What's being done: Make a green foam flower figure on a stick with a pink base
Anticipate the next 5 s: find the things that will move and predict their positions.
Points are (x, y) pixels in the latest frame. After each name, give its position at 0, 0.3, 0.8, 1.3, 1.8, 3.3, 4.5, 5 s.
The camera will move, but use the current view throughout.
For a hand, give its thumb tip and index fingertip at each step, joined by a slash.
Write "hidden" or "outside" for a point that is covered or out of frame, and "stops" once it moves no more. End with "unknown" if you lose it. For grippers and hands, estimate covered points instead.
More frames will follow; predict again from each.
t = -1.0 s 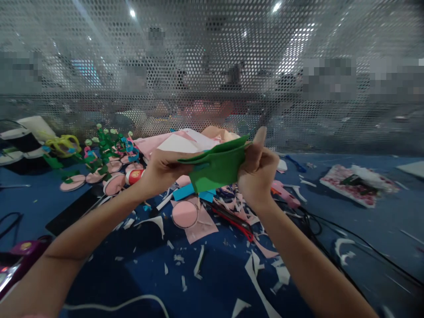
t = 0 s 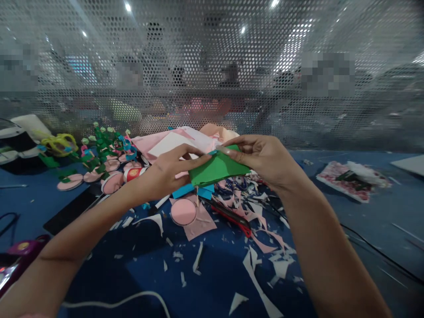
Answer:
green foam sheet: (217, 168) (215, 166) (203, 152) (201, 155) (204, 161) (199, 168) (199, 171) (197, 173)
left hand: (198, 177)/(215, 158) (194, 174)/(210, 164) (188, 152)/(190, 136) (191, 157)/(189, 134) (202, 186)/(202, 136) (189, 153)/(182, 147) (187, 146)/(181, 145) (189, 151)/(182, 148)
right hand: (219, 157)/(221, 148) (216, 147)/(213, 150) (210, 151)/(212, 143) (208, 148)/(225, 160) (209, 149)/(216, 140) (210, 155)/(219, 157) (210, 153)/(221, 163) (208, 163)/(219, 170)

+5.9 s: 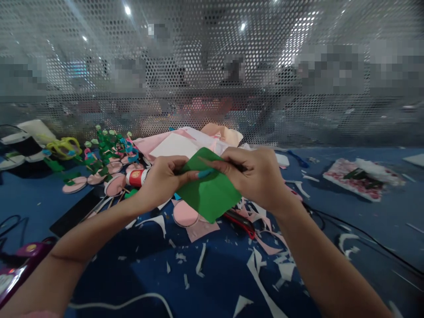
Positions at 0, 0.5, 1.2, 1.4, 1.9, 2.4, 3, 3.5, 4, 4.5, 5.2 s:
green foam sheet: (208, 185) (212, 170) (203, 166) (201, 165) (210, 160) (239, 147) (216, 153) (221, 152) (213, 157) (207, 162) (206, 160)
left hand: (211, 176)/(196, 179) (204, 165)/(192, 167) (210, 172)/(202, 160) (208, 172)/(201, 160) (202, 161)/(201, 165) (195, 158)/(203, 165) (212, 173)/(203, 171) (211, 190)/(205, 173) (200, 166)/(194, 163) (198, 163)/(192, 157) (187, 149)/(180, 154)
right hand: (209, 161)/(231, 177) (222, 147)/(235, 165) (221, 153)/(227, 172) (219, 153)/(223, 171) (227, 145)/(233, 170) (269, 126)/(274, 156) (238, 138)/(245, 165) (241, 138)/(245, 162) (234, 144)/(241, 167) (228, 148)/(237, 171) (224, 147)/(234, 170)

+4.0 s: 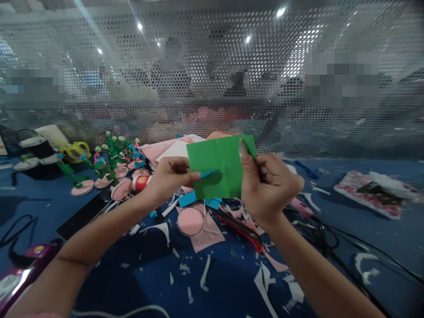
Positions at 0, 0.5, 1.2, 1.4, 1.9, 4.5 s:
green foam sheet: (221, 167) (214, 172) (213, 170) (215, 170) (204, 175) (189, 160)
left hand: (208, 176)/(201, 172) (206, 172)/(199, 165) (196, 159)/(187, 163) (197, 158)/(188, 164) (206, 174)/(201, 165) (191, 171)/(188, 152)
right hand: (241, 155)/(248, 178) (235, 159)/(245, 182) (231, 158)/(241, 180) (234, 157)/(245, 181) (221, 163)/(228, 181) (230, 190)/(241, 185)

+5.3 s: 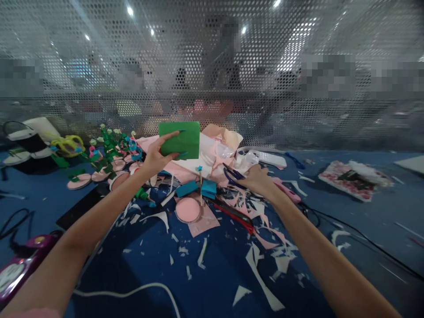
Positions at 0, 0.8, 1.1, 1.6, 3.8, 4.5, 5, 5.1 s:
green foam sheet: (180, 140) (176, 137) (174, 133) (182, 137) (188, 142) (191, 146) stops
blue-handled scissors: (235, 176) (235, 170) (222, 174) (213, 187) (216, 190) stops
left hand: (180, 153)/(177, 133) (180, 150)/(172, 127) (180, 147)/(170, 124) (187, 152)/(177, 126) (191, 158)/(184, 132) (193, 161)/(187, 135) stops
right hand: (235, 180)/(242, 178) (231, 180)/(229, 176) (218, 170)/(212, 182) (203, 187)/(207, 193) (204, 190)/(207, 195) (204, 190)/(205, 195) stops

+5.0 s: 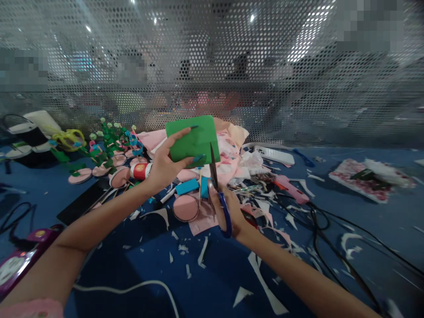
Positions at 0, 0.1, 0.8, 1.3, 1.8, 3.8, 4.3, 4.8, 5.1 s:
green foam sheet: (193, 141) (193, 141) (194, 141) (194, 141) (194, 142) (175, 125) (187, 135) (196, 144) (202, 152)
blue-handled scissors: (218, 190) (218, 190) (218, 190) (219, 190) (219, 190) (211, 196) (217, 189) (222, 186) (225, 185)
left hand: (195, 159)/(190, 130) (195, 159)/(190, 130) (196, 158)/(189, 129) (197, 159)/(190, 130) (198, 160)/(190, 131) (184, 142)/(172, 115) (191, 152)/(184, 121) (195, 161)/(193, 128) (201, 170)/(200, 137)
right hand: (207, 187)/(205, 192) (208, 187)/(205, 192) (209, 187)/(206, 194) (210, 186)/(208, 196) (211, 187)/(210, 199) (198, 200)/(197, 198) (209, 186)/(209, 201) (210, 184)/(211, 195) (211, 188)/(213, 192)

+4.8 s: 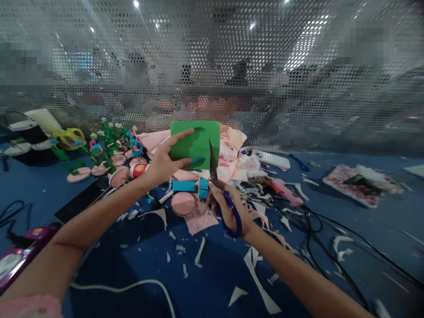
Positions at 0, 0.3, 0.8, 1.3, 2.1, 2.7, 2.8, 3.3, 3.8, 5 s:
green foam sheet: (195, 146) (202, 153) (204, 158) (205, 159) (206, 160) (206, 161) (206, 161) (206, 162) (207, 162) (212, 167)
blue-handled scissors: (219, 187) (223, 186) (225, 187) (226, 188) (226, 188) (226, 188) (226, 188) (226, 189) (226, 190) (231, 186)
left hand: (194, 162)/(193, 131) (200, 171)/(199, 139) (204, 174)/(202, 144) (204, 176)/(204, 145) (206, 177)/(205, 146) (205, 177)/(205, 146) (206, 178)/(206, 147) (206, 178)/(205, 148) (206, 179)/(206, 148) (209, 184)/(212, 154)

